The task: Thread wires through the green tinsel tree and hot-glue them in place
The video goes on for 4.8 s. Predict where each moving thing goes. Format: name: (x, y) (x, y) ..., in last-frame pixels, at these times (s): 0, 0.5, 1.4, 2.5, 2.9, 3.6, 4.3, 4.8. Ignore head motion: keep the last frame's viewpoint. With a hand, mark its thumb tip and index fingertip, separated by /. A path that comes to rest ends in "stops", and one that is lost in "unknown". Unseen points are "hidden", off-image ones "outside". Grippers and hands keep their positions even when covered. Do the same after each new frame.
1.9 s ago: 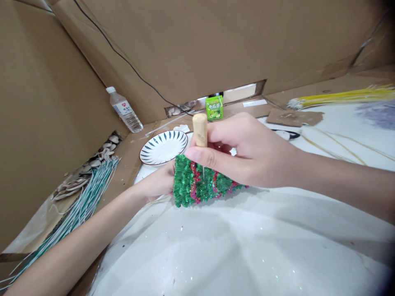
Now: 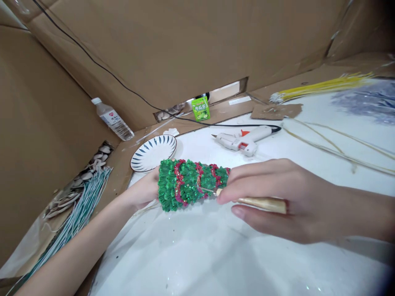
wooden-handled awl: (246, 200) (235, 186) (226, 185) (230, 179) (226, 175) (224, 176) (224, 181) (223, 182)
right hand: (242, 203)/(224, 206) (244, 185)/(226, 190) (238, 185)/(225, 184) (237, 181)/(238, 180) (237, 178)/(233, 174) (241, 178)/(232, 175) (243, 180)/(232, 180) (232, 185)/(232, 181)

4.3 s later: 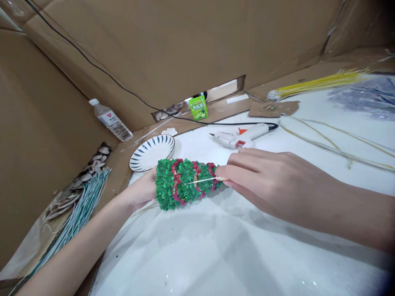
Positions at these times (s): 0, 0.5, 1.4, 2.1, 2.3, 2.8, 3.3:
wooden-handled awl: (220, 178) (219, 180) (212, 186) (222, 192) (224, 189) (227, 187) (231, 186)
left hand: (181, 194)/(186, 176) (181, 194)/(187, 176) (180, 194)/(186, 176) (180, 195)/(186, 172) (179, 195)/(183, 179) (172, 194)/(162, 196) unknown
right hand: (239, 178)/(228, 178) (228, 183)/(229, 179) (238, 185)/(228, 188) (234, 192)/(227, 192) (232, 189)/(226, 188) (235, 189)/(228, 187) (231, 191)/(223, 190)

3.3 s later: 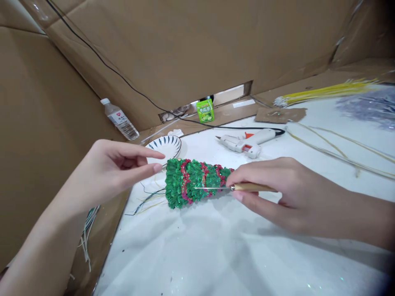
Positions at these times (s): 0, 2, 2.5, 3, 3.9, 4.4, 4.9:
wooden-handled awl: (241, 187) hidden hidden hidden (240, 190) (240, 190) (294, 137)
right hand: (242, 192)/(233, 191) (247, 192)/(243, 194) unknown

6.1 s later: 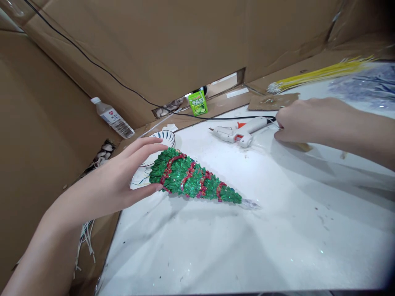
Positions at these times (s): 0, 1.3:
green tinsel tree with red trim and wires: (188, 178) (174, 182)
white hot glue gun: (243, 132) (228, 113)
left hand: (161, 185)/(168, 150) (148, 164)/(145, 178)
right hand: (284, 137)/(296, 134) (247, 104)/(233, 105)

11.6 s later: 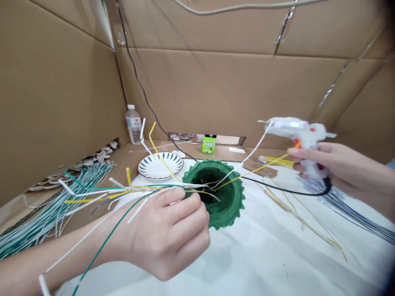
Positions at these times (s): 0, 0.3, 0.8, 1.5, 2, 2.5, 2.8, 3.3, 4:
green tinsel tree with red trim and wires: (214, 193) (213, 193) (214, 191) (213, 184) (198, 173) (191, 154) (188, 160) (191, 178) (197, 192)
white hot glue gun: (302, 140) (261, 164) (237, 171) (234, 172) stops
left hand: (202, 235)/(193, 232) (204, 232)/(196, 228) (204, 226)/(201, 223) (200, 220)/(200, 215) (188, 204)/(196, 203) (180, 172)/(177, 163) (180, 165)/(170, 157) (184, 174)/(169, 166) (186, 175)/(177, 183)
right hand: (286, 152)/(296, 163) (258, 182)/(262, 179) (234, 184)/(237, 180) (232, 178)/(236, 173) (208, 202)/(201, 176) (209, 179)/(205, 163) (211, 180)/(208, 168) (215, 194)/(210, 183) (226, 207)/(212, 188)

